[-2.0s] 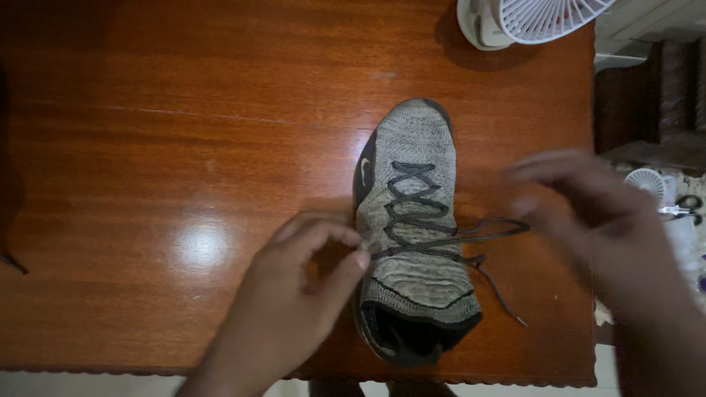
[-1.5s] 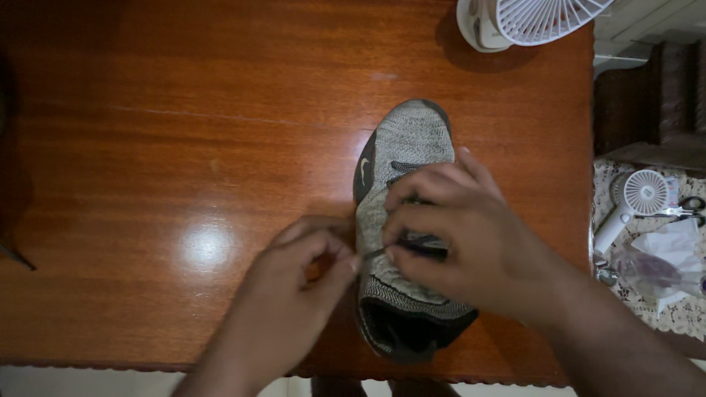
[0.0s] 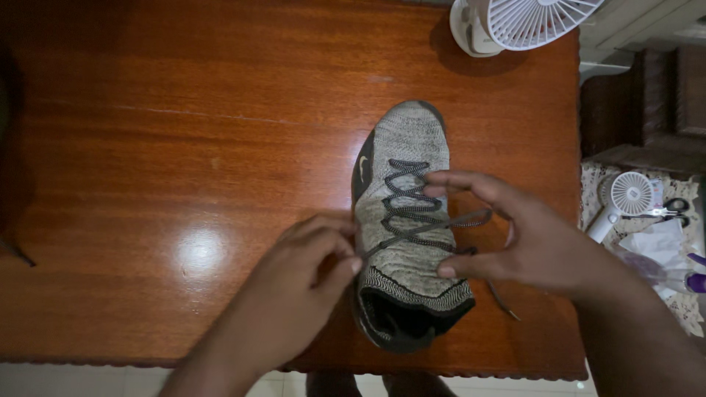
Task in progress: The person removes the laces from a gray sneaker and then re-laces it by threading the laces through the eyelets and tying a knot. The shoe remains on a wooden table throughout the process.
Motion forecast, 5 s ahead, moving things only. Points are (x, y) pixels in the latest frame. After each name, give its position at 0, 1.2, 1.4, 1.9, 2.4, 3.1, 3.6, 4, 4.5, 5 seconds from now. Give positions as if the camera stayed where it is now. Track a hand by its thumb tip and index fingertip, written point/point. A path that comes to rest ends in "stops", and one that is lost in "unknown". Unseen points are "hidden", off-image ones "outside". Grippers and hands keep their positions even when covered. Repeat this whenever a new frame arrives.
dark gray shoelace: (413, 223) (414, 217) (407, 211) (410, 222) (420, 247) (449, 217) (459, 211) (438, 218) (432, 218) (433, 220)
left hand: (355, 263)/(347, 274) (327, 256)/(326, 240) (314, 249)/(324, 261) (276, 166)/(299, 155) (456, 170)/(480, 133) (453, 205)/(471, 183) (456, 189)/(433, 213) (452, 179)/(419, 194) (450, 184)/(412, 205) (436, 190)/(420, 209)
right hand: (443, 273)/(430, 181) (501, 257)/(493, 234) (519, 253)/(496, 262) (524, 200)/(497, 193) (439, 212)/(426, 197) (489, 187)/(444, 176) (488, 181)/(478, 146) (464, 206)/(474, 161) (459, 202)/(432, 205) (462, 238)/(466, 228)

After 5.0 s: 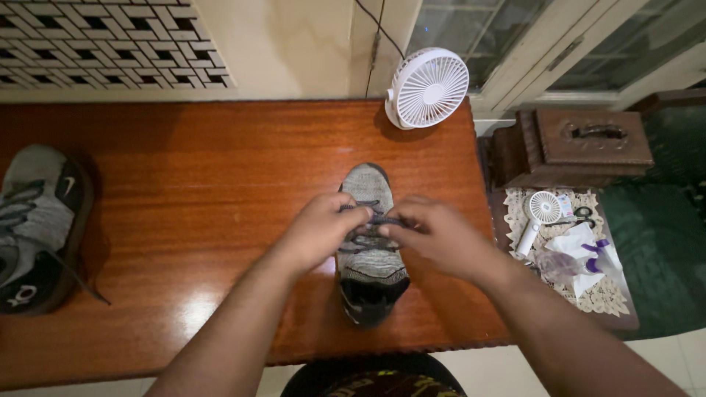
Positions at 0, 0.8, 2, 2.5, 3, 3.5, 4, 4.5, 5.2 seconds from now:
dark gray shoelace: (371, 228) (371, 231) (371, 241) (369, 243) (372, 235) (366, 217) (367, 221) (371, 220) (368, 233)
left hand: (370, 211)/(365, 225) (362, 224)/(359, 241) (345, 262)/(349, 246) (320, 283)/(322, 278) (348, 239)/(355, 238) (372, 237)/(378, 226) (374, 241)/(366, 235) (370, 240)/(365, 225) (372, 230)/(371, 238)
right hand: (385, 234)/(390, 231) (411, 243)/(409, 224) (402, 264)/(399, 251) (440, 274)/(436, 279) (428, 234)/(413, 231) (389, 237)/(376, 229) (389, 241)/(380, 233) (383, 233)/(379, 233) (380, 270)/(392, 251)

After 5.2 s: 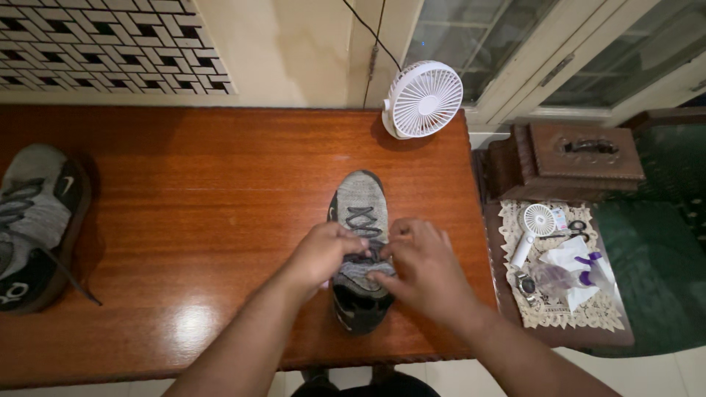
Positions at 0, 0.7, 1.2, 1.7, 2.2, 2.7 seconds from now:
gray knit sneaker: (361, 250) (361, 250) (361, 250) (363, 251) (264, 260) outside
dark gray shoelace: (365, 240) (363, 243) (365, 248) (365, 242) (261, 246) outside
left hand: (369, 238)/(369, 245) (348, 257)/(343, 254) (342, 262)/(337, 260) (353, 291)/(334, 248) (233, 306)/(235, 263) outside
right hand: (376, 277)/(388, 259) (388, 274)/(388, 259) (404, 277)/(404, 263) (390, 303)/(387, 274) (338, 254)/(327, 253) (88, 249)/(123, 255)

